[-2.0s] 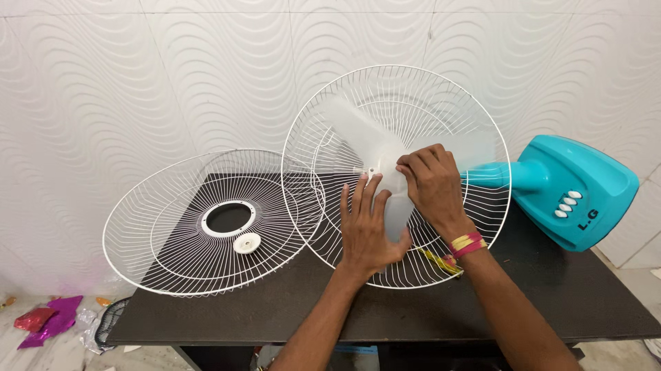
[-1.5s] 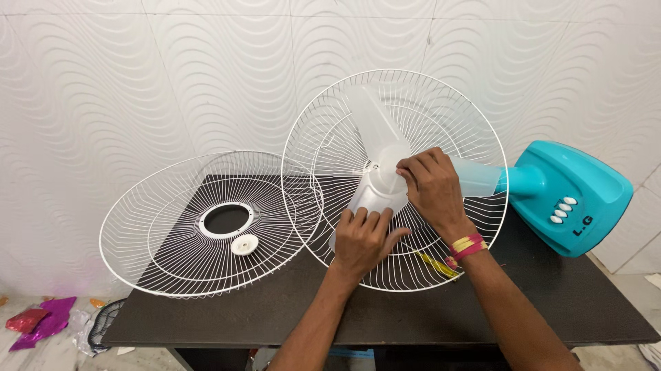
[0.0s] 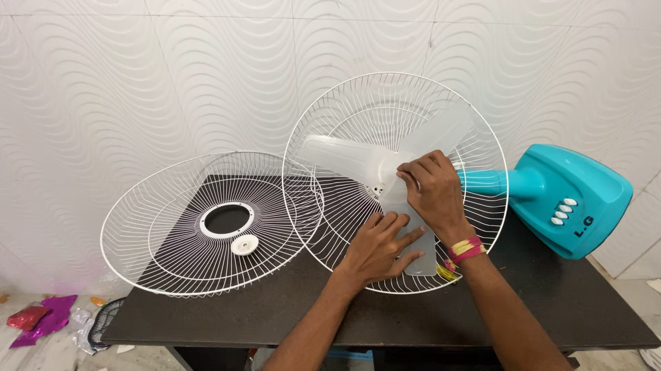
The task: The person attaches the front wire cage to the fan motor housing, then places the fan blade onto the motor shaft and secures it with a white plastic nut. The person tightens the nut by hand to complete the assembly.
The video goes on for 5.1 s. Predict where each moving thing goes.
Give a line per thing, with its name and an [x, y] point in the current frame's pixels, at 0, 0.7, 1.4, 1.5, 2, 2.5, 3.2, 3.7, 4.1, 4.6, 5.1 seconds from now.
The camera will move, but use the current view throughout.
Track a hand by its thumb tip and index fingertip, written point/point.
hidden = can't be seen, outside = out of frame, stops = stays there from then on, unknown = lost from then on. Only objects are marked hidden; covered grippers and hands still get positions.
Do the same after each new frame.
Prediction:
left hand: [421, 256]/[419, 231] [413, 244]/[379, 234] [385, 220]/[375, 229] [376, 213]/[365, 220] [417, 254]/[407, 220] [425, 267]/[415, 232] [376, 209]/[362, 195] [380, 210]/[363, 197] [398, 229]/[380, 220] [360, 215]/[361, 202] [397, 224]/[369, 192]

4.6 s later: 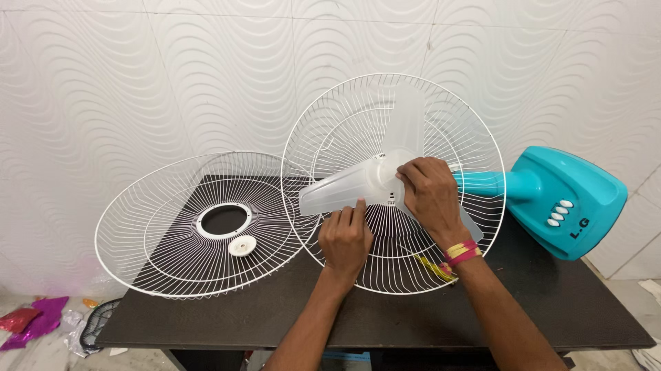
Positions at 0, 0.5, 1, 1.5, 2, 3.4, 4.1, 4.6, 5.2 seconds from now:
white plastic nut: [242, 245] [242, 245] [242, 245] [242, 245] [242, 245] [242, 245] [242, 245] [242, 245] [264, 218]
left hand: [358, 214]/[359, 200] [396, 223]/[367, 191] [404, 238]/[402, 228] [380, 213]/[362, 205] [378, 215]/[367, 206] [419, 255]/[399, 196] [407, 233]/[400, 194] [342, 203]/[334, 193] [252, 250]/[247, 248]

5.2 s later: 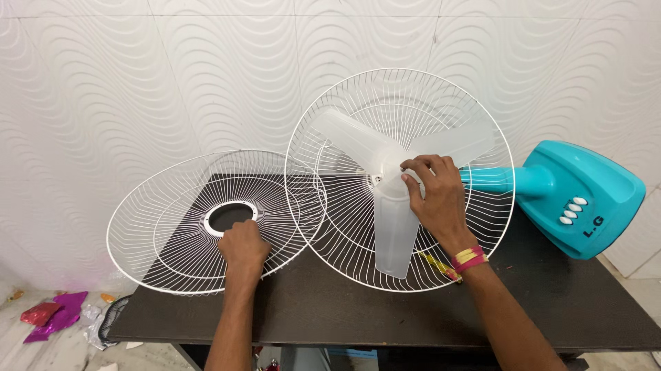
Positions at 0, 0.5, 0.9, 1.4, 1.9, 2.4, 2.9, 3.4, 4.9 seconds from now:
white plastic nut: [268, 216] [286, 193] [373, 179] [396, 180] [399, 184] [403, 179] [405, 165] stops
left hand: [259, 248]/[254, 246] [297, 191]/[289, 184] [377, 183]/[368, 181] [402, 190]/[389, 179] [403, 192]/[392, 181] [407, 199]/[389, 172] [410, 210]/[391, 174] [408, 210]/[391, 171] [408, 211]/[406, 171]
right hand: [406, 177]/[406, 167] [407, 176]/[407, 168] [407, 178]/[407, 169] [413, 184]/[408, 168] [402, 203]/[406, 166] [400, 194]/[409, 171] [408, 179]/[408, 156] [399, 182]/[401, 158] [407, 181]/[426, 147]

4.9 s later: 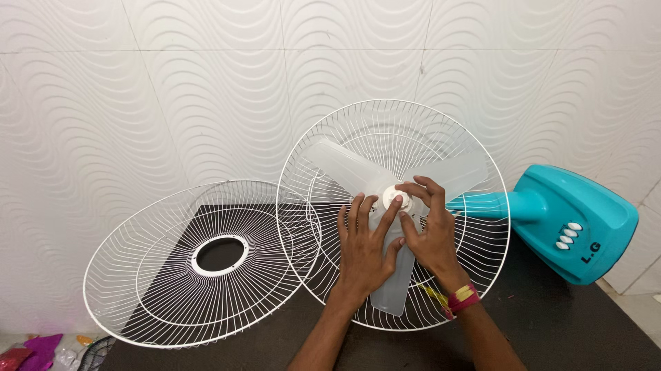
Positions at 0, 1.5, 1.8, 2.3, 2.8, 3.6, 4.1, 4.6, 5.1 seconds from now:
left hand: [403, 240]/[399, 201] [407, 238]/[397, 200] [408, 239]/[382, 197] [422, 259]/[382, 199] [427, 264]/[383, 199] [389, 256]/[374, 190] [357, 228]/[337, 206] [381, 227]/[355, 212] [397, 237]/[366, 218]
right hand: [401, 211]/[419, 177] [398, 208]/[393, 189] [389, 213]/[407, 189] [399, 206]/[394, 185] [387, 210]/[409, 189] [400, 206]/[396, 186] [401, 206]/[397, 185] [387, 212]/[398, 188] [392, 211]/[398, 191]

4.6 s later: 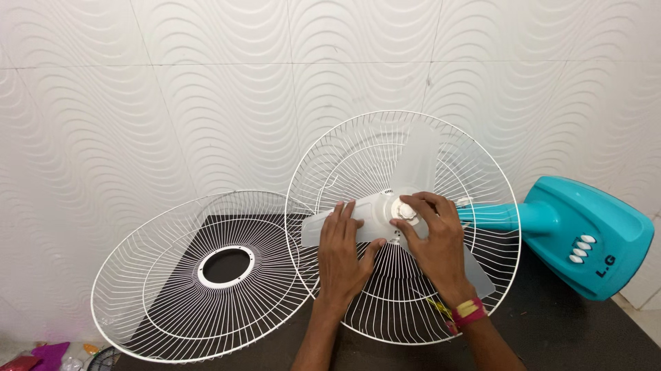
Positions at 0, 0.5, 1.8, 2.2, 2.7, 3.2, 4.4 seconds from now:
left hand: [388, 239]/[362, 223] [405, 249]/[372, 229] [412, 251]/[377, 209] stops
right hand: [394, 224]/[405, 199] [399, 223]/[405, 202] [399, 225]/[400, 197] [389, 228]/[422, 206] [391, 223]/[413, 204] [397, 220]/[412, 202] [403, 220]/[397, 183]

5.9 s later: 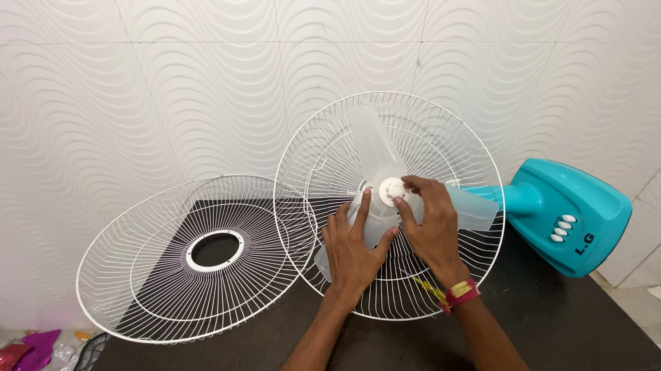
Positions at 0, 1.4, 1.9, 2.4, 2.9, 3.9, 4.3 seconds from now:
right hand: [397, 201]/[406, 181] [397, 201]/[391, 181] [386, 200]/[404, 173] [403, 204]/[388, 174] [384, 203]/[400, 183] [388, 200]/[396, 182] [377, 210]/[394, 170]

